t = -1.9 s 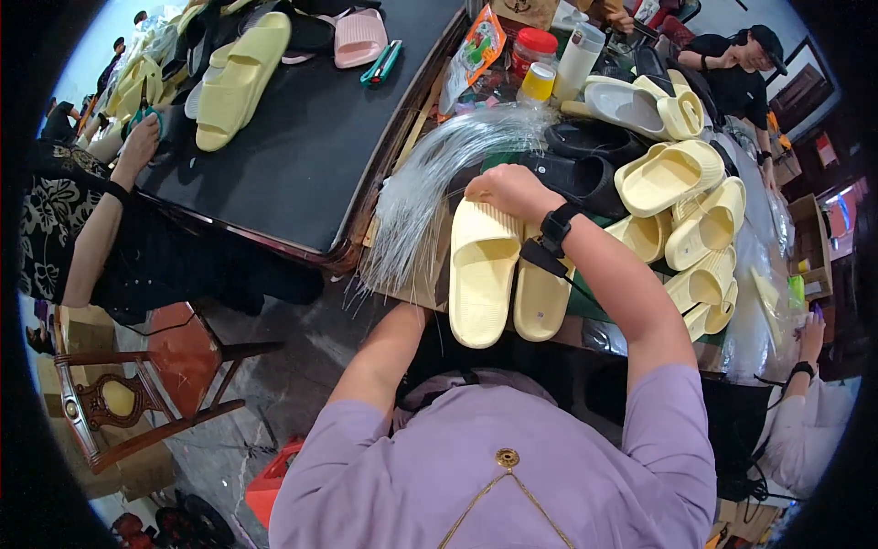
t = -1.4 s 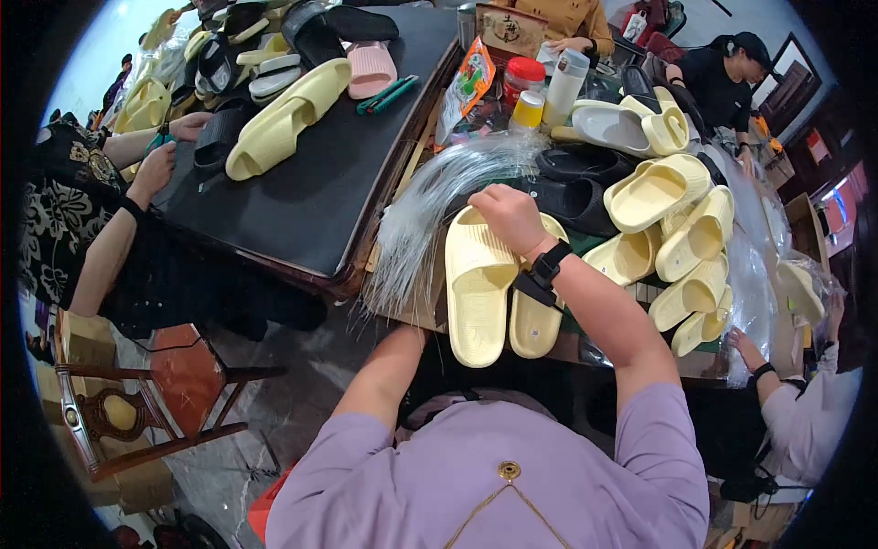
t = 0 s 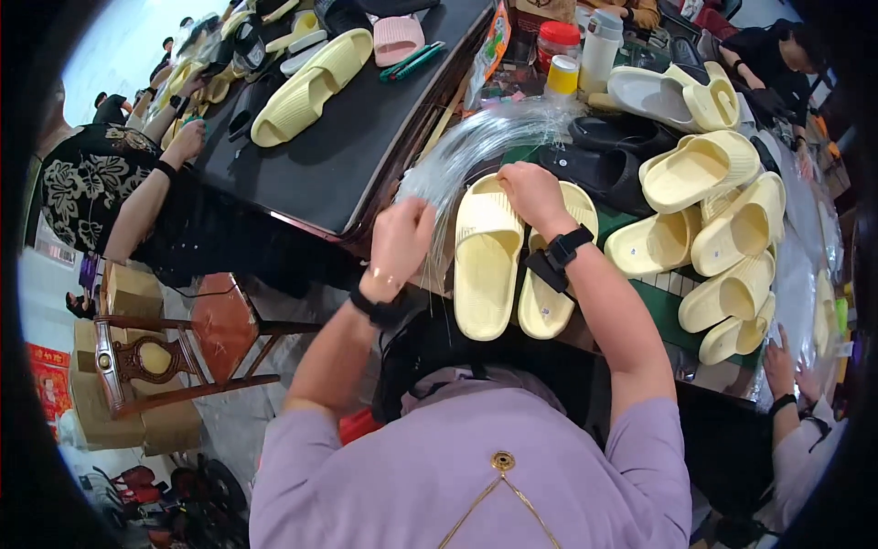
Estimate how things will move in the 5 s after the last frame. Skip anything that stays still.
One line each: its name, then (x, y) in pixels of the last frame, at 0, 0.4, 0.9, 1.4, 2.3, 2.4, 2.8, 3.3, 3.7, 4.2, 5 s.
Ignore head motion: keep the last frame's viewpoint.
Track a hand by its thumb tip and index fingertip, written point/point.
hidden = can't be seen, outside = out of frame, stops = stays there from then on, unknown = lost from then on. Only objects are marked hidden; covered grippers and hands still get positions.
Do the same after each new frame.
left hand: (427, 210)/(423, 208) (474, 185)/(459, 186) (498, 185)/(498, 182) (514, 199)/(513, 196) (510, 201)/(510, 201) (510, 201)/(510, 201) (512, 201)/(512, 201) (515, 206)/(513, 205) (521, 209)/(517, 207) (520, 207)/(518, 204) (482, 155)/(469, 137)
right hand: (504, 180)/(504, 182) (507, 179)/(510, 180) (523, 190)/(521, 188) (531, 196)/(523, 189) (531, 200)/(528, 183) (531, 200)/(528, 183) (530, 200)/(527, 184) (531, 204)/(530, 186) (532, 207)/(533, 197) (533, 204)/(536, 205) (553, 215)/(552, 209)

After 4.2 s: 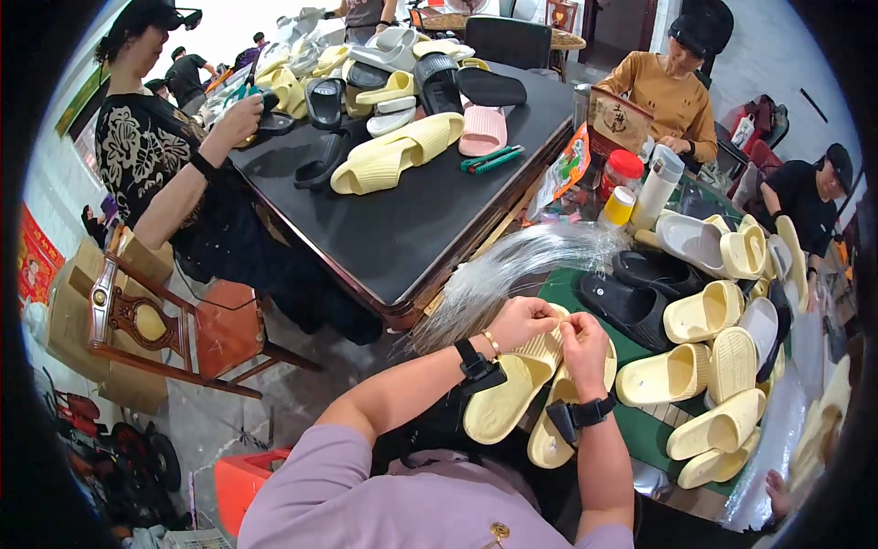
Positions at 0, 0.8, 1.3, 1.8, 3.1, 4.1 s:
pale yellow slipper: (512, 380) (512, 380) (512, 380) (681, 326) (717, 314) (717, 314)
pale yellow slipper: (567, 398) (565, 399) (570, 385) (733, 357) (733, 378) (733, 378)
pale yellow slipper: (380, 163) (380, 163) (395, 148) (384, 157) (506, 382) (516, 361)
pale yellow slipper: (424, 137) (424, 137) (424, 134) (412, 129) (593, 408) (575, 366)
left hand: (552, 323)/(551, 320) (533, 269)/(525, 248) (371, 171)/(358, 139) (365, 170)/(357, 153) (522, 324)/(537, 311) (500, 273)/(493, 269)
right hand: (565, 324)/(568, 325) (582, 339)/(582, 333) (523, 374)/(541, 390) (700, 351)/(700, 365) (644, 358)/(631, 354) (542, 364)/(555, 380)

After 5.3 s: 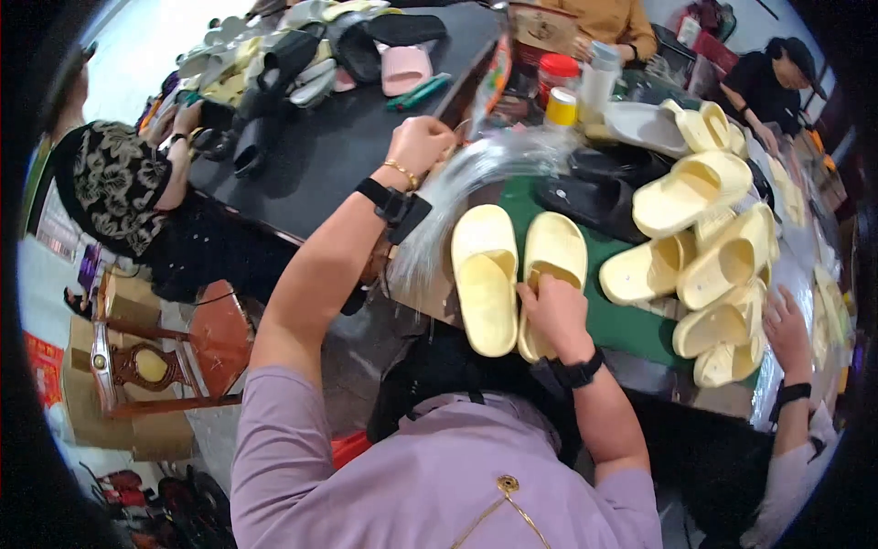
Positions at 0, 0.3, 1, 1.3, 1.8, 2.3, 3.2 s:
thin clear plastic tie: hidden (420, 91) (496, 293) (504, 357) (505, 364) (504, 356) (520, 297)
left hand: (451, 139)/(448, 142) (392, 69)/(399, 73) (462, 243)/(471, 251) (476, 338)/(469, 349) (483, 369)/(472, 384) (472, 364)/(469, 377) (495, 296)/(498, 310)
right hand: (521, 288)/(541, 295) (538, 276)/(547, 280) (526, 320)/(531, 322) (535, 355)/(541, 359) (536, 340)/(546, 344) (539, 337)/(547, 342) (545, 292)/(544, 273)

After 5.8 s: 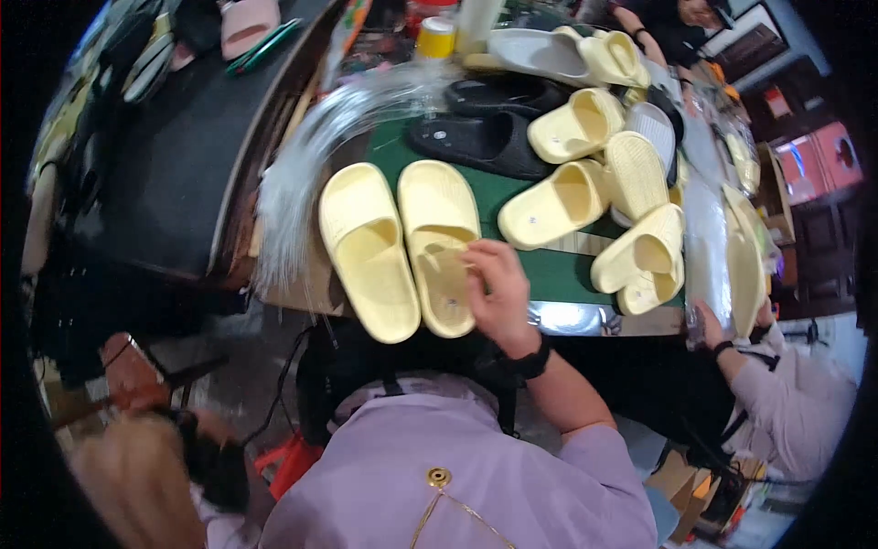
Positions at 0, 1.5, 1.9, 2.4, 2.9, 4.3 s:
left hand: (141, 535)/(167, 541) (360, 260)/(355, 243) (380, 304)/(375, 301) (431, 335)/(426, 327) (441, 377)/(439, 352) (370, 270)/(369, 270)
right hand: (471, 273)/(463, 253) (445, 163)/(452, 160) (445, 158)/(452, 155) (485, 172)/(491, 171) (478, 309)/(486, 311) (464, 284)/(468, 290)

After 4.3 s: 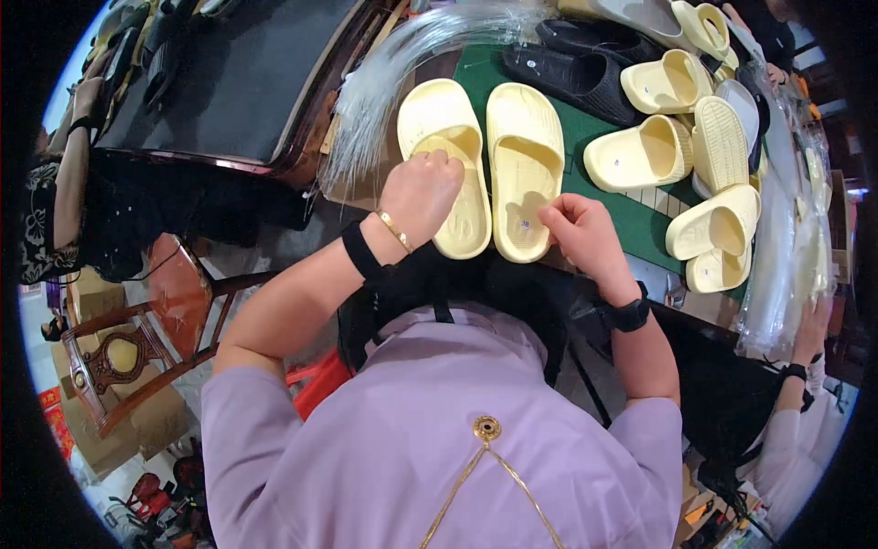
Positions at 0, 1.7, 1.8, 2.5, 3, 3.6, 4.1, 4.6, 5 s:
left hand: (445, 182)/(443, 182) (408, 88)/(389, 93) (410, 89)/(389, 95) (406, 91)/(394, 88) (402, 92)/(391, 87) (470, 77)/(461, 78) (536, 99)/(540, 95) (535, 97)/(532, 96) (527, 85)/(521, 85)
right hand: (540, 211)/(542, 220) (474, 158)/(481, 163) (474, 156)/(481, 162) (473, 144)/(483, 150) (564, 129)/(566, 134) (508, 178)/(507, 160) (509, 179)/(507, 154) (512, 180)/(513, 146) (545, 166)/(541, 144)

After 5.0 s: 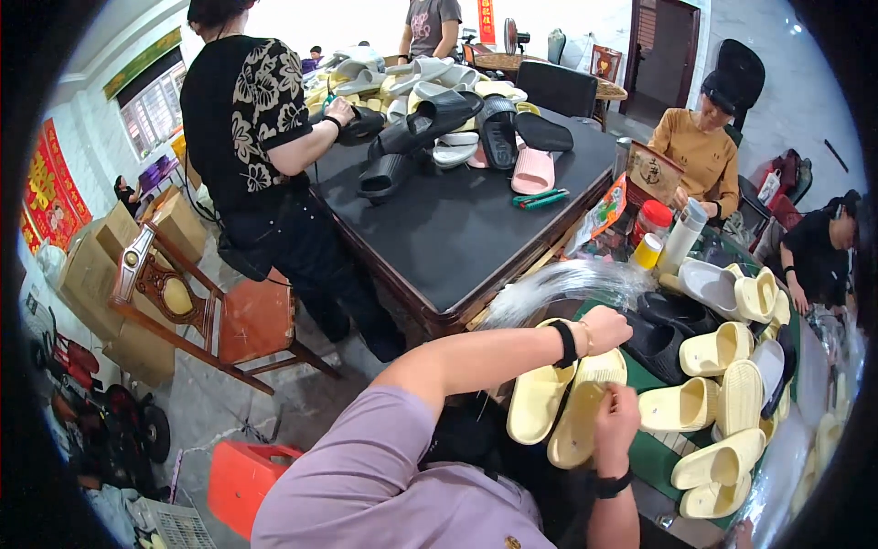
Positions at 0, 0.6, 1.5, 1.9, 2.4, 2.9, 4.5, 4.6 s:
pale yellow slipper: (540, 387) (540, 387) (540, 387) (540, 387) (540, 387) (540, 387) (749, 313) (748, 315)
pale yellow slipper: (586, 405) (586, 405) (586, 405) (586, 405) (582, 403) (584, 407) (756, 364) (756, 367)
black slipper: (387, 170) (387, 170) (387, 170) (387, 170) (387, 170) (384, 174) (573, 303) (575, 305)
left hand: (615, 339)/(611, 337) (588, 346)/(591, 336) (586, 343)/(588, 340) (590, 349)/(591, 346) (563, 296)/(563, 279) (372, 183)/(378, 195) (502, 326)/(507, 323) (509, 328)/(513, 325)
right hand: (604, 400)/(608, 385) (605, 346)/(602, 345) (598, 347)/(596, 345) (601, 351)/(600, 349) (611, 354)/(611, 347) (583, 396)/(589, 411) (740, 345)/(746, 345) (741, 343)/(748, 341)

